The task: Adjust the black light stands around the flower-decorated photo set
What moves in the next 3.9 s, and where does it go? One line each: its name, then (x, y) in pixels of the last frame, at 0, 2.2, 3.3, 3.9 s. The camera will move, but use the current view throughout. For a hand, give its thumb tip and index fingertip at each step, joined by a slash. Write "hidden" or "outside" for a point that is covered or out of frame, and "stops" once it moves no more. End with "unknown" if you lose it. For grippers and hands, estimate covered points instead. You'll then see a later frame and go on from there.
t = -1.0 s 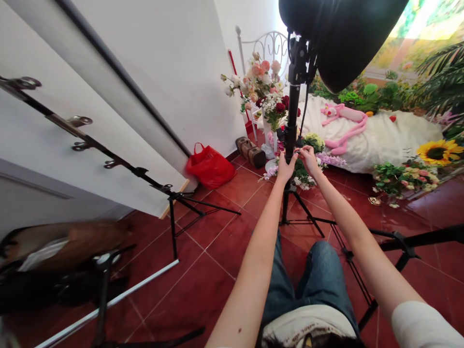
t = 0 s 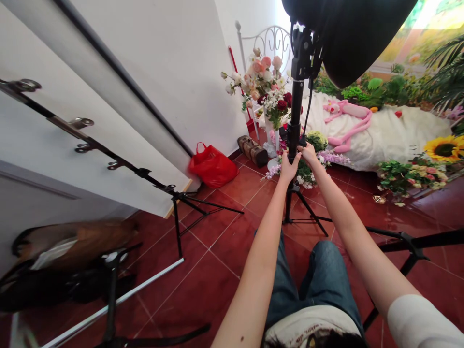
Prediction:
black light stand with Zhiyu LED light: (437, 240) (437, 240) (437, 240) outside
left hand: (300, 152)/(294, 152) (299, 153)/(294, 152) (308, 184)/(294, 182) outside

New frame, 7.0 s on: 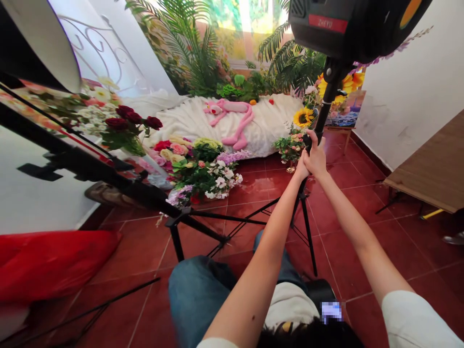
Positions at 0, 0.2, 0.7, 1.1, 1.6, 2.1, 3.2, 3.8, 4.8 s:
black light stand with Zhiyu LED light: (316, 140) (315, 139) (314, 142) (313, 141) (314, 140) (314, 139) (314, 141) (316, 141) (273, 189)
right hand: (305, 151)/(306, 130) (308, 160)/(310, 139) (313, 175)/(315, 172) (313, 163)/(316, 173) (315, 169)/(320, 178) (311, 168)/(317, 176) (317, 163)/(318, 178) (316, 162)/(319, 177) (310, 166)/(302, 173)

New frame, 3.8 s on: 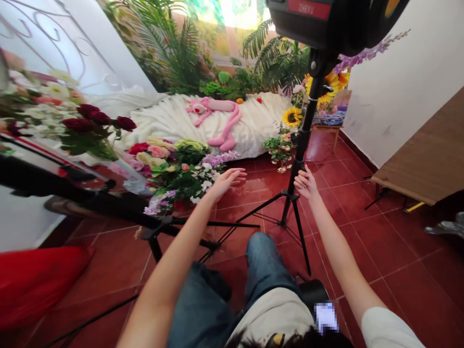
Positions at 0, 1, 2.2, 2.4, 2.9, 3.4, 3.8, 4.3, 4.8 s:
black light stand with bowl reflector lamp: (47, 182) hidden (18, 178) (15, 178) (15, 178) (25, 176) (18, 178) (21, 179) (3, 175)
black light stand with Zhiyu LED light: (302, 143) (257, 196) stops
right hand: (304, 163)/(307, 179) (298, 169)/(291, 175) (90, 176)/(105, 189) (87, 179)/(102, 184) (98, 185)/(106, 184) (97, 172)/(113, 182) (106, 184)/(98, 181) (107, 184)/(104, 187) (22, 203)/(57, 187)

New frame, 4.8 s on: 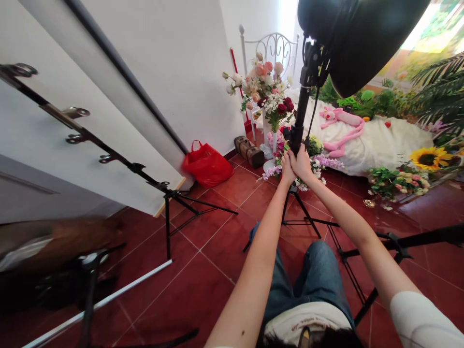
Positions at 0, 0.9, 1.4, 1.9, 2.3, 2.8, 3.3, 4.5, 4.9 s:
black light stand with bowl reflector lamp: (297, 135) (299, 124) (298, 124) (297, 129) (296, 128) (297, 128) (297, 129) (296, 127) (293, 138)
left hand: (297, 158)/(291, 152) (295, 154)/(293, 152) (295, 155)/(293, 152) (295, 155)/(293, 152) (295, 155)/(293, 153) (295, 155)/(293, 153) (295, 155)/(292, 153) (295, 159)/(289, 155) (338, 195)/(330, 186)
right hand: (285, 149)/(292, 146) (303, 149)/(301, 141) (299, 151)/(294, 145) (303, 148)/(302, 146) (295, 148)/(302, 146) (303, 150)/(300, 152) (301, 146)/(296, 152) (390, 236)/(387, 231) (419, 251)/(415, 246)

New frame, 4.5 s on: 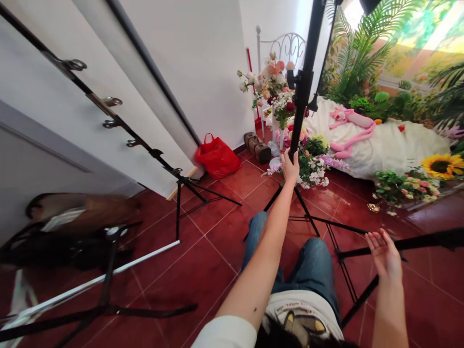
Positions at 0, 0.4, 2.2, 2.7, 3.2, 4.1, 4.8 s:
black light stand with bowl reflector lamp: (298, 124) (298, 138) stops
black light stand with Zhiyu LED light: (431, 241) (431, 241) hidden outside outside outside outside
left hand: (295, 155)/(291, 150) (336, 193)/(328, 184) unknown
right hand: (382, 235)/(381, 232) (410, 252)/(407, 247) outside outside outside (463, 252)/outside outside/(457, 254)

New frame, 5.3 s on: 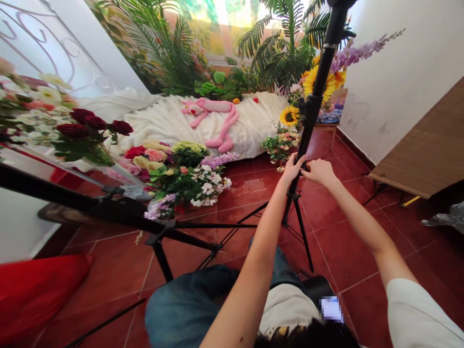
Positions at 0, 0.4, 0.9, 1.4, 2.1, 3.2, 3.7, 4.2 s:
black light stand with bowl reflector lamp: (51, 190) (51, 190) (51, 190) (51, 190) (51, 190) outside outside outside
black light stand with Zhiyu LED light: (306, 135) (306, 136) (305, 139) (308, 139) (270, 189) stops
left hand: (305, 156)/(304, 155) (305, 156)/(304, 155) (304, 156)/(304, 155) (276, 184)/(275, 185) (53, 198)/(47, 204) (20, 196)/(85, 200) (20, 191)/(82, 200) (27, 190)/(81, 199)
right hand: (300, 170)/(308, 172) (297, 171)/(308, 173) (297, 167)/(311, 178) (298, 165)/(310, 178) (300, 165)/(310, 179) (89, 185)/(123, 202) (83, 195)/(102, 199) (93, 183)/(115, 195)

